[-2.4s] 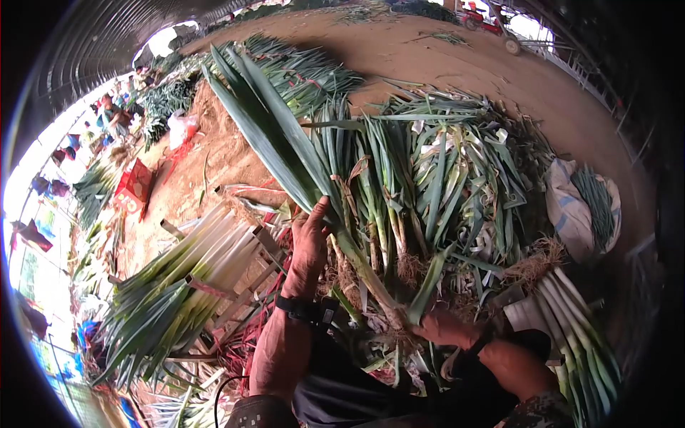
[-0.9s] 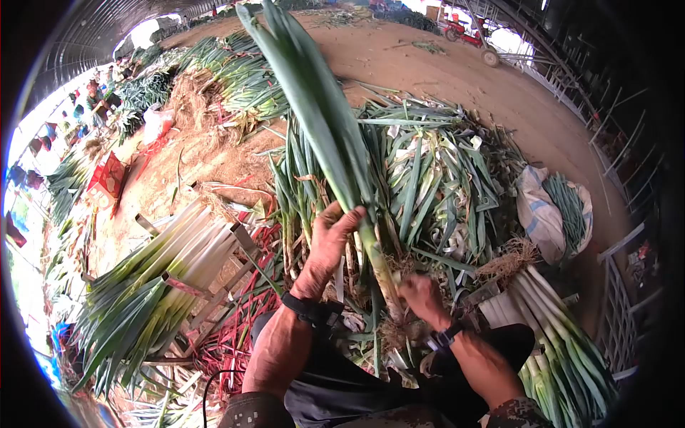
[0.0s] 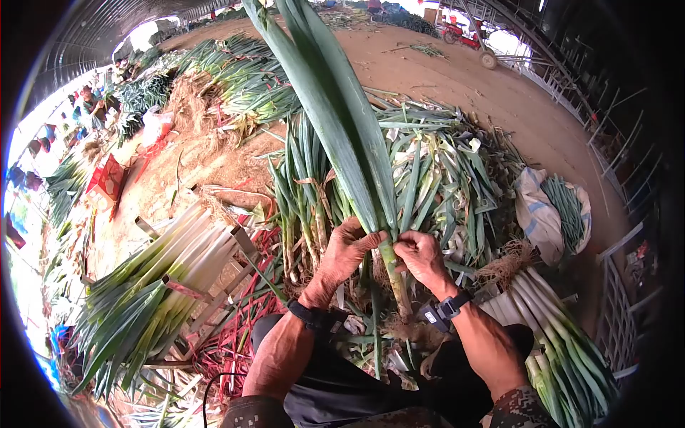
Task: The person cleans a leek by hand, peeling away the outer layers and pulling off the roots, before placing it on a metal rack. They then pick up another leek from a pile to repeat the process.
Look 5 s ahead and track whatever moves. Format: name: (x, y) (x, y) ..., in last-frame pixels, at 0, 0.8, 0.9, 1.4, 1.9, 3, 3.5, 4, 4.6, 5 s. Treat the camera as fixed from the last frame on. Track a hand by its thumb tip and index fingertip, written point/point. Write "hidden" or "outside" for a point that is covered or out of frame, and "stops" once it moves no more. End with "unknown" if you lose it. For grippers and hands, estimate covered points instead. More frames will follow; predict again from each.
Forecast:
leek with long green leaves: (372, 209) (344, 193) (351, 194) (364, 199) (332, 202) (285, 203) (262, 216) (275, 214) (274, 209) (275, 205)
left hand: (383, 235)/(383, 222) (337, 210)/(343, 193) (343, 210)/(345, 191) (362, 218)/(351, 187) (328, 203)/(320, 184) (282, 192)/(285, 190) (253, 197)/(262, 199) (257, 193)/(266, 193) (256, 195)/(274, 187) (251, 191)/(286, 179)
right hand: (395, 246)/(395, 242) (407, 311)/(411, 310) (400, 285)/(400, 279) (377, 265)/(384, 258) (381, 341)/(382, 335) (379, 303)/(381, 307) (415, 359)/(419, 356) (390, 298)/(395, 286) (397, 296)/(402, 296) (396, 301)/(401, 283)

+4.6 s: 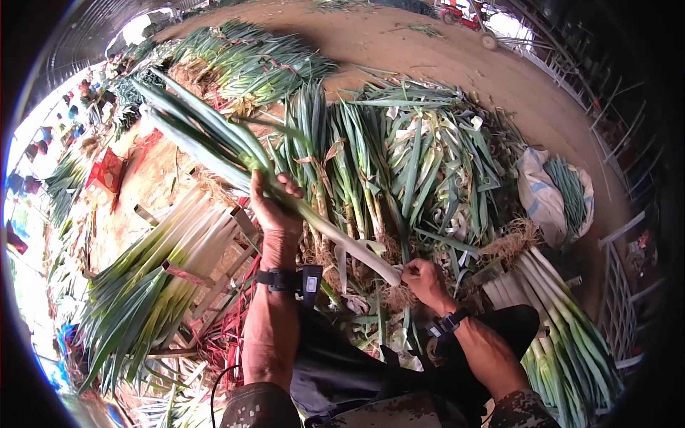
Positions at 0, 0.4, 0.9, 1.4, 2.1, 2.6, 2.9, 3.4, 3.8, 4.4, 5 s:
leek with long green leaves: (273, 186) (273, 181) (261, 187) (262, 185) (286, 179) (288, 179) (289, 180) (281, 188) (266, 194) (272, 195) (281, 188)
left hand: (254, 172)/(273, 163) (249, 167)/(284, 154) (230, 171)/(273, 160) (225, 173)/(262, 156) (255, 167)/(278, 161) (262, 164)/(285, 161) (266, 164)/(287, 163) (257, 167)/(276, 175) (236, 173)/(256, 176) (226, 179)/(271, 160) (258, 168)/(269, 169)
right hand: (401, 274)/(406, 274) (400, 278)/(404, 260) (405, 280)/(407, 274) (399, 274)/(403, 260) (383, 264)/(391, 251) (383, 265)/(389, 259) (381, 262)/(388, 257) (389, 265)/(391, 260) (415, 291)/(417, 281) (399, 276)/(397, 272) (395, 270)/(401, 260)

